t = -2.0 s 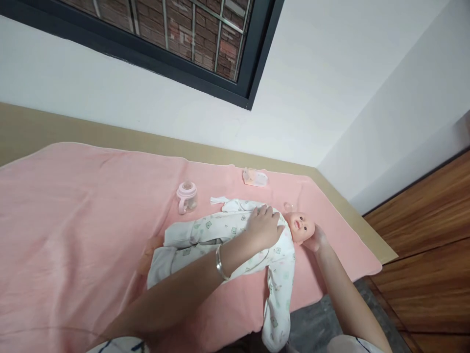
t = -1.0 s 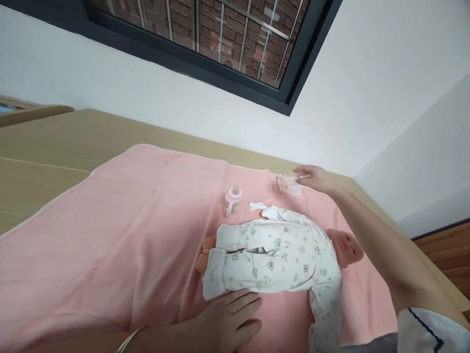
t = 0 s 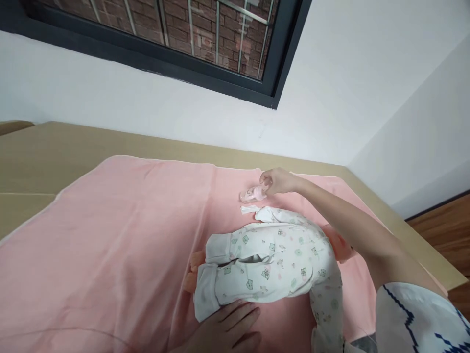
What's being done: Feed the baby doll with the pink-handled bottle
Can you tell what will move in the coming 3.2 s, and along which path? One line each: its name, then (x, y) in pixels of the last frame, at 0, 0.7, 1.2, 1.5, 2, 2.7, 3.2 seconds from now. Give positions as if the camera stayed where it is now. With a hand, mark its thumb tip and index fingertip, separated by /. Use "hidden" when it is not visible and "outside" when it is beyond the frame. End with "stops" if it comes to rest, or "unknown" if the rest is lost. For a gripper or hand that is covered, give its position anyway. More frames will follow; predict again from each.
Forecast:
pink-handled baby bottle: (252, 194) (239, 186) (253, 184) (295, 196) (302, 201) (306, 201) (306, 201)
left hand: (253, 344)/(257, 336) (253, 346)/(258, 336) (248, 350)/(258, 335) (246, 349)/(257, 334) (243, 349)/(257, 334) (268, 349)/(271, 328) (302, 255)/(303, 234)
right hand: (267, 193)/(261, 186) (249, 188)/(242, 179) (261, 182)/(255, 177) (303, 191)/(293, 189) (313, 196)/(304, 189) (323, 209)/(321, 199) (337, 230)/(324, 227)

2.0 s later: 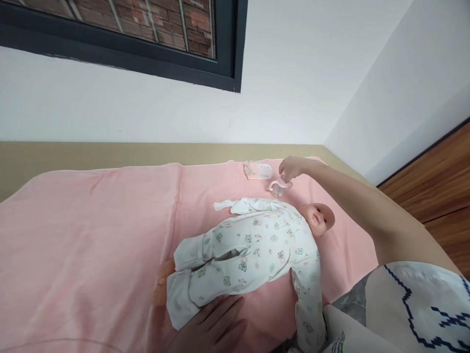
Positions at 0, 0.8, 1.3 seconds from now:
left hand: (231, 342)/(245, 324) (254, 337)/(256, 317) (281, 241)/(280, 220)
right hand: (288, 180)/(280, 175) (302, 191)/(299, 182) (315, 208)/(303, 209)

